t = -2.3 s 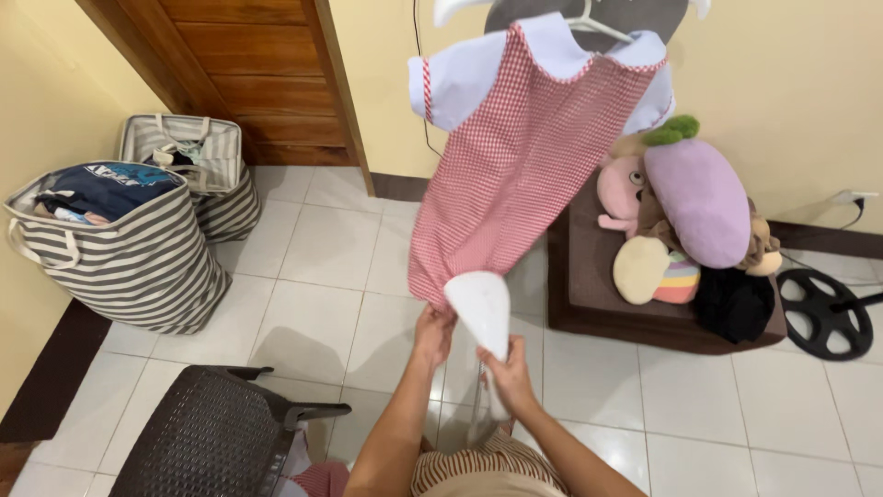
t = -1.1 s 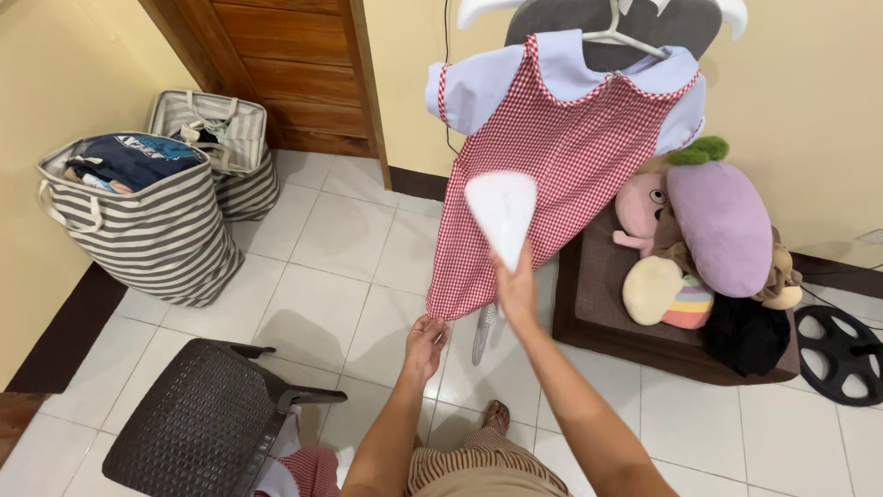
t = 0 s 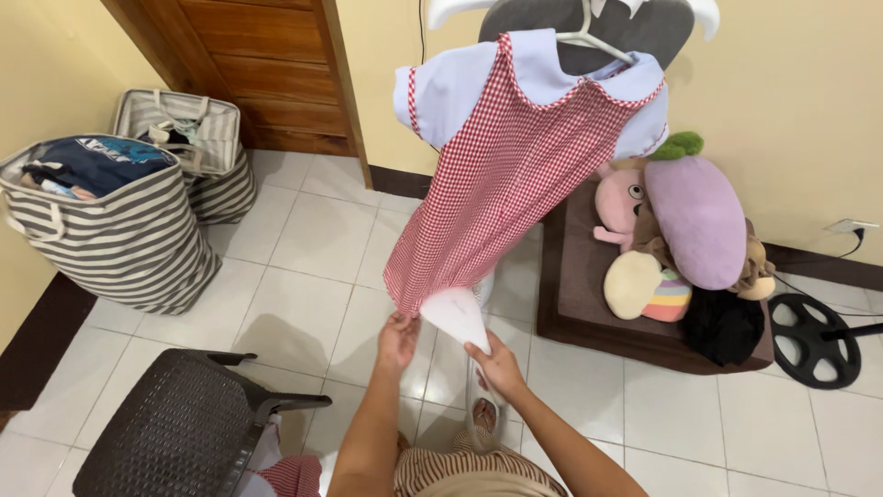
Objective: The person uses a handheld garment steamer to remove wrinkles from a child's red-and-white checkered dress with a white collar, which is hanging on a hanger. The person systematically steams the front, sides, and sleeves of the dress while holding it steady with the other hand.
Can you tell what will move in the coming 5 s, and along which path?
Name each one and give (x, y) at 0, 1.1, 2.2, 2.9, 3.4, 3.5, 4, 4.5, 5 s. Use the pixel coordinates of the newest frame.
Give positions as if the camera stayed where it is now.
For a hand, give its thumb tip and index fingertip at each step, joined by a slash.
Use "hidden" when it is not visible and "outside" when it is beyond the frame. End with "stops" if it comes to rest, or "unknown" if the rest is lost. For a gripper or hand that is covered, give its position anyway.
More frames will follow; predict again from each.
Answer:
white handheld garment steamer head: (458, 316) (607, 157) (540, 306) (514, 315) (544, 276) (517, 299) (571, 215) (606, 168) (540, 268)
red-and-white checkered dress on hanger: (517, 155) (510, 180) (528, 175) (495, 164) (490, 167) (496, 167) (497, 165) stops
left hand: (408, 309)/(407, 303) (498, 352)/(494, 331) (490, 310)/(493, 298) (458, 307)/(471, 302) (472, 321)/(481, 316) (482, 327)/(485, 316) (493, 349)/(494, 321) (499, 357)/(505, 344) (507, 334)/(503, 320)
right hand: (469, 342)/(479, 328) (586, 214)/(616, 191) (551, 343)/(557, 322) (526, 347)/(537, 327) (544, 313)/(550, 298) (525, 337)/(533, 318) (559, 261)/(578, 243) (588, 221)/(603, 207) (537, 308)/(547, 295)

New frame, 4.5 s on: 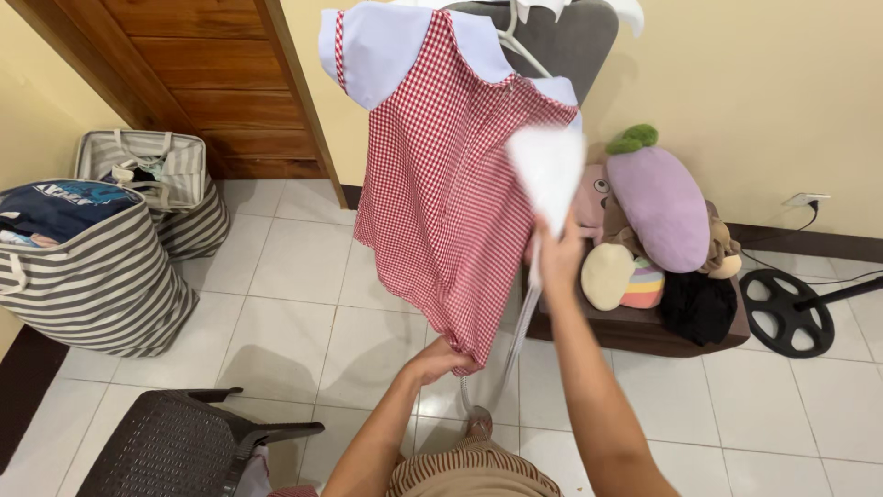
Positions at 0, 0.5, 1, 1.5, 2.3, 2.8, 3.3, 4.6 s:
white handheld garment steamer head: (548, 168) (503, 272) (536, 293) (537, 286) (466, 287) (495, 199) (447, 240) (407, 282)
red-and-white checkered dress on hanger: (455, 179) (457, 176) (487, 191) (483, 183) (503, 187) (500, 177) stops
left hand: (474, 364)/(479, 350) (480, 340)/(475, 326) (438, 312)/(450, 305) (460, 343)/(455, 331) (454, 343)/(448, 342) (446, 351)/(450, 347) (421, 341)/(438, 346) (393, 335)/(405, 338)
right hand: (538, 221)/(551, 205) (503, 311)/(513, 296) (530, 345)/(541, 324) (533, 339)/(540, 328) (468, 328)/(482, 315) (480, 261)/(494, 256) (446, 289)/(460, 279) (405, 329)/(429, 303)

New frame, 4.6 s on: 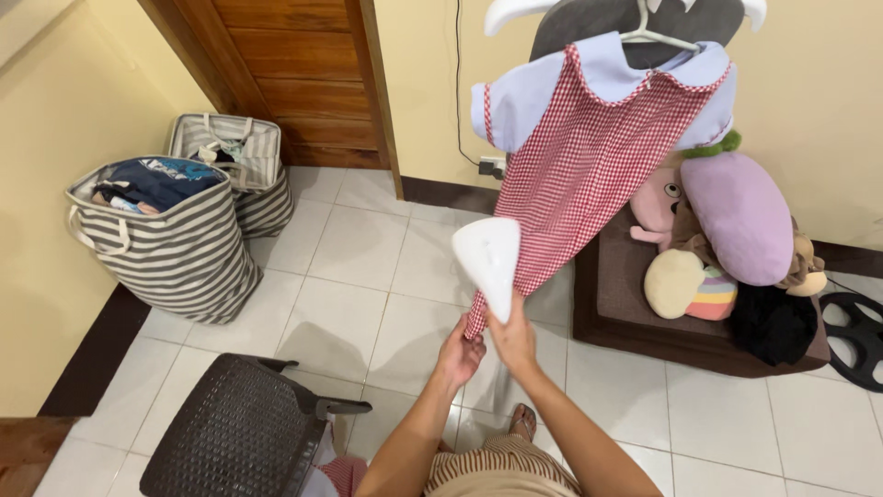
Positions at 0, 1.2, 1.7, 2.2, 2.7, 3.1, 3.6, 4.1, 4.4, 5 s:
white handheld garment steamer head: (490, 261) (629, 192) (564, 285) (616, 164) (614, 170) (584, 183) (553, 230) (671, 256) (605, 284) (594, 248)
red-and-white checkered dress on hanger: (590, 166) (561, 180) (562, 175) (558, 172) (564, 180) (575, 179) (569, 173) (557, 165) (561, 169) (542, 168)
left hand: (464, 314)/(475, 318) (544, 351)/(542, 345) (548, 336)/(546, 333) (557, 348)/(551, 351) (556, 355)/(548, 358) (548, 354)/(540, 355) (524, 337)/(520, 329) (471, 286)/(473, 263) (519, 288)/(524, 279) (568, 299)/(564, 291)
right hand: (487, 306)/(509, 284) (612, 242)/(651, 217) (573, 324)/(588, 293) (603, 225)/(632, 200) (603, 230)/(636, 200) (578, 235)/(614, 195) (562, 277)/(586, 239) (651, 308)/(665, 287) (608, 334)/(620, 308) (606, 290)/(615, 260)

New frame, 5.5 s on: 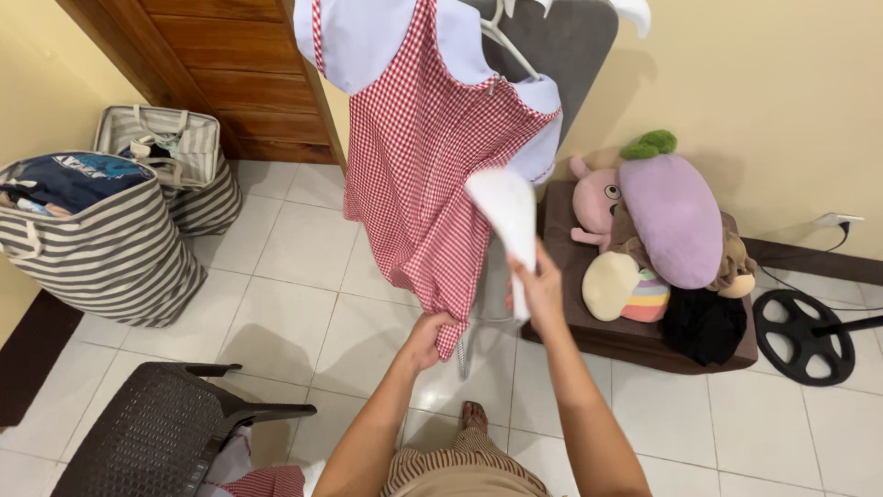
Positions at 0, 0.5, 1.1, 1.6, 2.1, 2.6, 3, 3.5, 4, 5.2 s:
white handheld garment steamer head: (508, 211) (495, 209) (535, 196) (507, 270) (582, 272) (404, 317) (421, 189) (431, 154) (388, 310) (504, 292)
red-and-white checkered dress on hanger: (435, 166) (423, 172) (430, 173) (458, 181) (490, 201) (475, 173) (492, 175) (485, 169) (480, 169) (417, 167)
left hand: (453, 319)/(461, 311) (440, 337)/(449, 328) (437, 332)/(442, 320) (460, 326)/(470, 318) (357, 297)/(390, 280) (389, 333)/(385, 313) (397, 339)/(396, 327) (375, 329)/(388, 323) (378, 319)/(385, 312) (359, 310)/(356, 296)
right hand: (508, 265)/(522, 241) (496, 265)/(518, 238) (517, 252)/(535, 236) (494, 332)/(505, 310) (560, 326)/(569, 315) (429, 365)/(435, 339) (401, 267)/(420, 238) (407, 232)/(429, 209) (395, 351)/(401, 342) (486, 350)/(497, 334)

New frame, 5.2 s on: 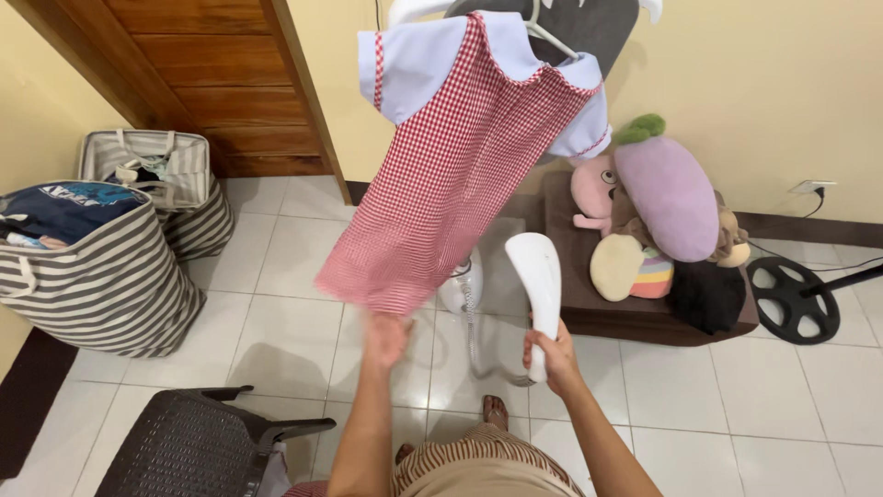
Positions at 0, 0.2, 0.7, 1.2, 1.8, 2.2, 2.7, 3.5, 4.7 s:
white handheld garment steamer head: (538, 276) (528, 281) (520, 207) (563, 209) (712, 76) (697, 4) (743, 22) (704, 87) (587, 145)
red-and-white checkered dress on hanger: (455, 159) (490, 151) (513, 166) (513, 156) (527, 142) (514, 161) (523, 148) (519, 137) (522, 147)
left hand: (394, 308)/(387, 295) (430, 307)/(419, 288) (482, 344)/(479, 334) (473, 320)/(467, 312) (593, 83)/(592, 73) (614, 75)/(596, 79) (611, 52)/(616, 39) (567, 69)/(574, 52) (426, 92)/(405, 84)
right hand: (528, 333)/(534, 318) (520, 338)/(527, 319) (519, 262)/(525, 253) (557, 257)/(565, 255) (654, 139)/(668, 130) (644, 77)/(660, 74) (652, 97)/(682, 87) (655, 144)/(663, 145) (560, 191)/(573, 182)

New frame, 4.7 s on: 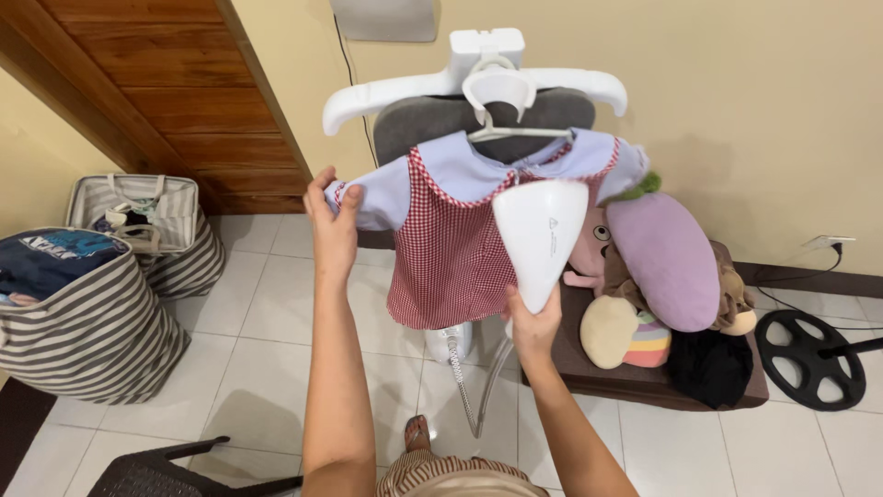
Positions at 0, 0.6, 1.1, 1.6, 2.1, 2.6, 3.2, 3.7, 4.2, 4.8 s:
white handheld garment steamer head: (539, 235) (432, 245) (408, 225) (504, 253) (516, 259) (522, 243) (586, 261) (569, 240) (593, 244) (575, 240)
red-and-white checkered dress on hanger: (476, 228) (476, 234) (467, 223) (460, 228) (460, 228) (480, 232) (490, 253) (471, 242) (471, 241) (483, 245)
left hand: (358, 187)/(341, 174) (307, 204)/(320, 203) (291, 202)/(304, 206) (502, 312)/(474, 282) (499, 315)/(479, 273) (499, 303)/(485, 255) (515, 292)/(538, 243) (517, 287)/(534, 229) (521, 276)/(548, 224) (522, 288)/(546, 234)
right hand: (510, 284)/(525, 273) (466, 293)/(481, 259) (467, 267)/(465, 233) (488, 319)/(493, 292) (648, 196)/(652, 177) (657, 217)/(656, 203) (673, 272)/(676, 262) (649, 275)/(650, 268) (639, 279)/(639, 273) (655, 272)/(656, 265)

